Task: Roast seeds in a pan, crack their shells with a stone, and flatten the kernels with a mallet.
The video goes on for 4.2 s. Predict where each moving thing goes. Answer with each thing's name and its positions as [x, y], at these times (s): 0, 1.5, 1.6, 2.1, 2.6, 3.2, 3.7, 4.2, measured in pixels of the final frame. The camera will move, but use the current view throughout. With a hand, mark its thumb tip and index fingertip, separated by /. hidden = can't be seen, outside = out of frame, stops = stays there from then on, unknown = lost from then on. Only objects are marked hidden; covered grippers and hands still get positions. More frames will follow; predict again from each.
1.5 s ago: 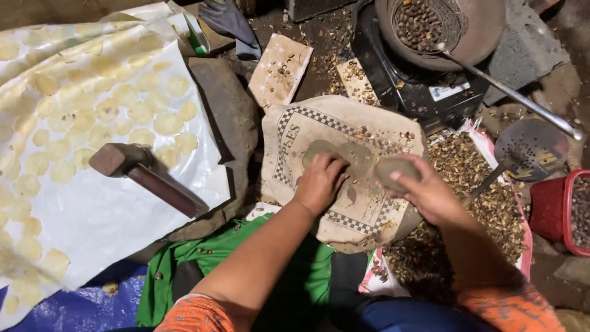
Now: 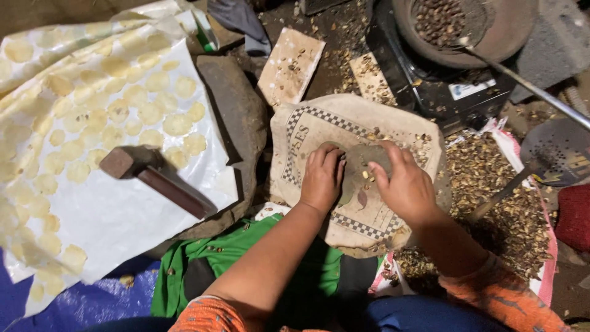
round grey stone: [377, 160] [359, 165] [358, 166] [365, 156] [365, 164] [362, 152] [355, 153] [364, 157]
handful of seeds with pale kernels: [342, 161] hidden hidden hidden [350, 175] [349, 172] stops
left hand: [345, 160]/[344, 151] [338, 156]/[337, 152] [339, 157]/[338, 152] [334, 160]/[340, 148] [347, 161]/[343, 158] [337, 159]/[338, 152] [337, 169]/[335, 151] [331, 164]/[339, 147]
right hand: [371, 168]/[377, 149] [348, 180]/[357, 163] [345, 182]/[351, 164] [356, 168]/[358, 147] [362, 175]/[361, 154] [357, 164]/[361, 144] [352, 166]/[352, 143] [356, 168]/[358, 148]

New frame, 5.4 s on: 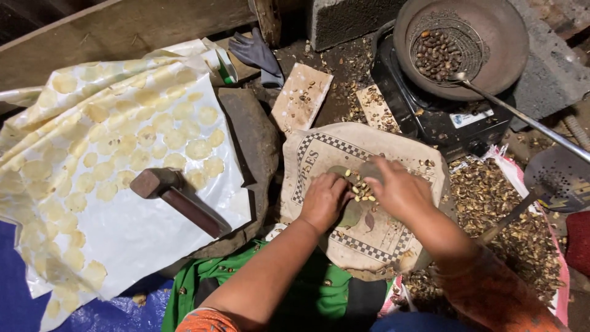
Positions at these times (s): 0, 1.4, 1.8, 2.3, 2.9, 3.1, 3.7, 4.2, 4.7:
round grey stone: [373, 173] [419, 169] [425, 179] [400, 181] [422, 180] [429, 188] stops
handful of seeds with pale kernels: [359, 188] [372, 190] [373, 193] [365, 192] [375, 192] [375, 192] [372, 199] [376, 203] [365, 199]
left hand: [353, 190]/[347, 184] [365, 185]/[366, 179] [370, 189]/[364, 178] [371, 204]/[348, 165] [365, 199]/[365, 192] [365, 194]/[366, 189] [370, 199]/[367, 193] [384, 219]/[377, 207] [370, 213]/[374, 207]
right hand: [370, 179]/[374, 157] [400, 171]/[412, 155] [410, 183]/[420, 168] [392, 185]/[393, 165] [405, 194]/[406, 168] [386, 198]/[383, 191] [380, 206]/[378, 200] [382, 200]/[382, 215] [394, 192]/[390, 197]

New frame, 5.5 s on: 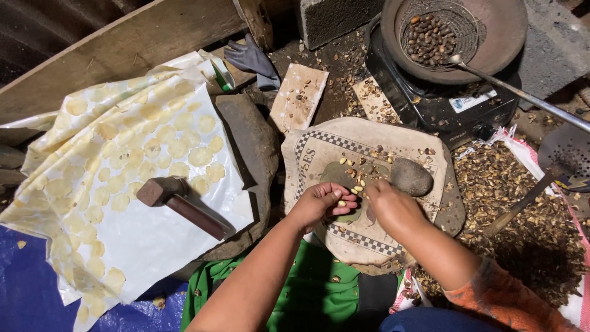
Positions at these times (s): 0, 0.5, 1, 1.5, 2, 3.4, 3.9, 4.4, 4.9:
brown mallet: [177, 203] [177, 203] [177, 203] [177, 203] [177, 203] [195, 186] [162, 181] [172, 182] [133, 168]
handful of seeds with pale kernels: [348, 196] [362, 188] [376, 178] [361, 176] [348, 168] hidden hidden hidden hidden
left hand: [340, 191]/[346, 192] [329, 160]/[335, 161] [341, 159]/[345, 157] [356, 170]/[356, 166] [342, 163]/[350, 155] [144, 197]/[146, 194] [168, 194]/[168, 196] [159, 203]/[157, 197] [169, 197]/[167, 196]
right hand: [373, 200]/[373, 197] [365, 194]/[363, 184] [371, 188]/[369, 179] [368, 199]/[367, 193] [387, 179]/[377, 174] [192, 190]/[213, 175] [165, 188]/[194, 175] [176, 188]/[196, 174] [152, 177]/[172, 164]

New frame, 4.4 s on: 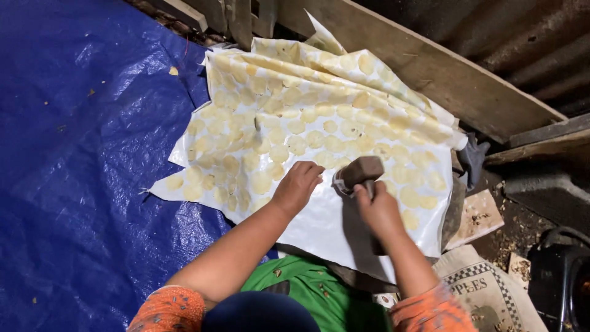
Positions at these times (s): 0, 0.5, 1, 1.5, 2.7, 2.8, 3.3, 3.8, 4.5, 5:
brown mallet: [366, 186] [403, 174] [375, 176] [356, 187] [345, 182] [350, 170] [350, 167] [348, 179] [331, 157] [375, 136]
left hand: [321, 178]/[322, 172] [327, 180]/[327, 178] [313, 174]/[311, 167] [313, 177]/[311, 174] [304, 172]/[301, 165] [306, 177]/[301, 164] [294, 174]/[294, 166] [300, 165]/[302, 161] [284, 180]/[286, 174] [306, 168]/[306, 154]
right hand: [356, 189]/[371, 191] [387, 184]/[403, 188] [363, 184]/[382, 181] [347, 189]/[366, 188] [337, 183]/[355, 182] [339, 174]/[357, 178] [337, 177]/[358, 174] [340, 183]/[358, 184] [318, 164]/[339, 168] [361, 152]/[362, 159]

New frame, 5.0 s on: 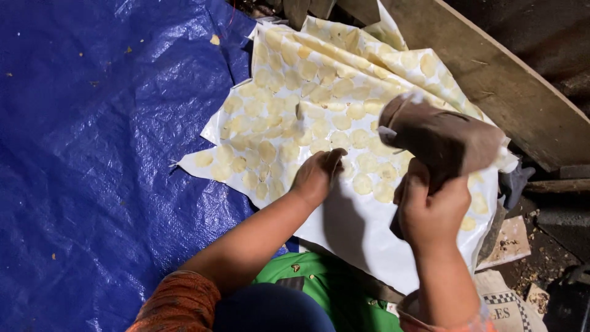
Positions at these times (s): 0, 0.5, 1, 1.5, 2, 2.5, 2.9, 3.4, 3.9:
brown mallet: [435, 157] [372, 166] [405, 173] [385, 202] [410, 234] [404, 228] [406, 194] [333, 195] [364, 265]
white plastic sheet with flattened yellow chips: [352, 140] [352, 140] [352, 140] [352, 140] [352, 140] [352, 140] [352, 140] [352, 154] [332, 157]
left hand: [338, 170]/[342, 155] [314, 183]/[311, 173] [319, 181]/[321, 168] [304, 190]/[307, 180] [319, 267]/[321, 263] [304, 255]/[306, 253] [319, 167]/[326, 147] [301, 124]/[305, 135] [334, 77]/[345, 97]
right hand: [414, 169]/[415, 176] [358, 170]/[376, 173] [383, 187]/[389, 190] [376, 208]/[390, 214] [391, 246]/[419, 239] [394, 243]/[415, 242] [396, 212]/[402, 216] [328, 212]/[342, 215] [355, 283]/[363, 265]

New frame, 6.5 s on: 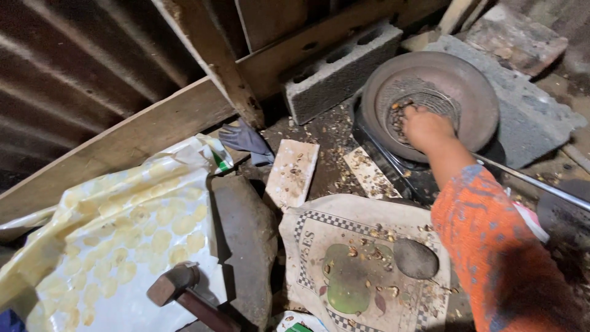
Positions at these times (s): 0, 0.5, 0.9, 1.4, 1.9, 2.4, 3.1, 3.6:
round grey stone: [416, 259] [416, 259] [416, 259] [416, 259] [418, 279] [411, 283] [382, 280] [364, 283]
handful of brown roasted seeds: [402, 113] [413, 122] [419, 108] [444, 152] [373, 270] [353, 265] [357, 269] hidden
right hand: [405, 122]/[412, 119] [408, 126]/[422, 123] [427, 109]/[428, 109] [446, 135]/[437, 135] [395, 285]/[397, 266] [403, 281]/[410, 256] [379, 282]/[380, 256] [366, 288]/[363, 261]

